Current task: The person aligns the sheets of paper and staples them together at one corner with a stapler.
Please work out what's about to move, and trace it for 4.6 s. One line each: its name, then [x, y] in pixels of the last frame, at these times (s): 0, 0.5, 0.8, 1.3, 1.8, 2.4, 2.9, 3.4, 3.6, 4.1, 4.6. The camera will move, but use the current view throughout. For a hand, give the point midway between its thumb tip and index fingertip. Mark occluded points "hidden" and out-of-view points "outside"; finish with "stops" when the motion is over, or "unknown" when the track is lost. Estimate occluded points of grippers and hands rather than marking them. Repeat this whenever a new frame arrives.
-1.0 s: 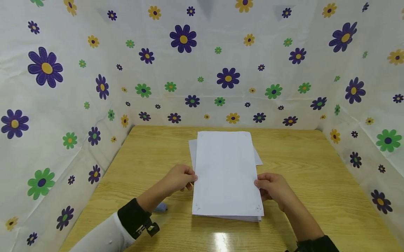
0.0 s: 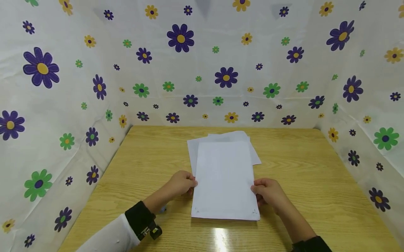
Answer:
left hand: [191, 181] [192, 183] [192, 184] [192, 183] [192, 183] [192, 183] [191, 182] [191, 181] [191, 181] [192, 177] [195, 156]
right hand: [242, 183] [242, 185] [242, 186] [242, 186] [242, 187] [243, 188] [244, 188] [245, 185] [246, 185] [247, 184] [253, 170]

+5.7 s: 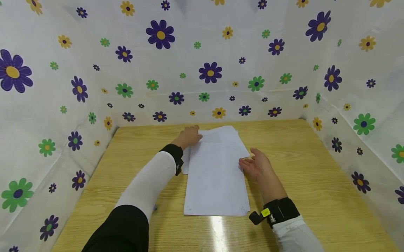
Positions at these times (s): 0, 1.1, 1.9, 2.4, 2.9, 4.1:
white sheet with faint print showing through: [222, 137] [220, 137] [220, 136] [223, 131] [226, 129] [226, 120]
left hand: [194, 132] [192, 133] [192, 131] [192, 127] [198, 125] [199, 118]
right hand: [244, 151] [236, 148] [235, 147] [236, 142] [237, 139] [241, 122]

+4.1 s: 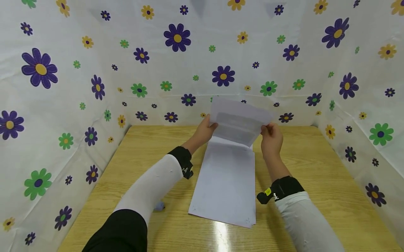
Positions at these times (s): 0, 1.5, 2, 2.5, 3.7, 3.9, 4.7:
white sheet with faint print showing through: [237, 123] [234, 135] [232, 146] [231, 159] [228, 178] [228, 178] [227, 182]
left hand: [210, 120] [200, 125] [198, 135] [199, 146] [197, 166] [196, 167] [197, 169]
right hand: [252, 126] [253, 129] [253, 139] [252, 151] [246, 167] [246, 168] [245, 171]

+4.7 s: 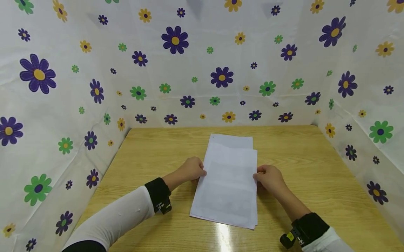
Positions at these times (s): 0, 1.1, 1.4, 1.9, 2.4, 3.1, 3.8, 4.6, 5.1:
sheet printed with three photos: [231, 141] [231, 141] [231, 141] [231, 141] [231, 141] [231, 141] [231, 141] [222, 144] [222, 144]
left hand: [197, 171] [196, 172] [195, 172] [196, 173] [197, 175] [196, 176] [194, 154] [195, 144] [198, 144]
right hand: [245, 171] [245, 175] [245, 174] [246, 173] [245, 172] [245, 169] [248, 150] [239, 142] [236, 142]

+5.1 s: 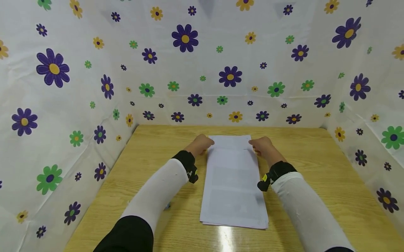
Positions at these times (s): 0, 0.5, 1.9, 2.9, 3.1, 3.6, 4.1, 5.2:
sheet printed with three photos: [230, 143] [229, 142] [230, 137] [233, 131] [234, 129] [232, 125] [235, 121] [239, 135]
left hand: [204, 143] [201, 146] [202, 139] [204, 131] [203, 128] [201, 120] [202, 114] [201, 120]
right hand: [243, 142] [242, 143] [244, 139] [248, 125] [248, 122] [250, 115] [254, 110] [256, 122]

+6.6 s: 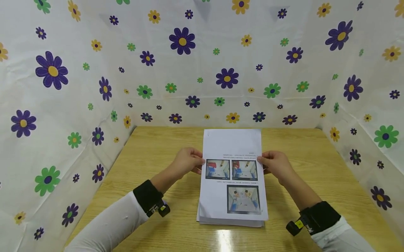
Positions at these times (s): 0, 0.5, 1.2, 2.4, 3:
sheet printed with three photos: [232, 172] [232, 178] [230, 178] [230, 182] [229, 183]
left hand: [198, 157] [199, 163] [199, 164] [198, 168] [198, 168]
right hand: [248, 155] [247, 162] [245, 165] stops

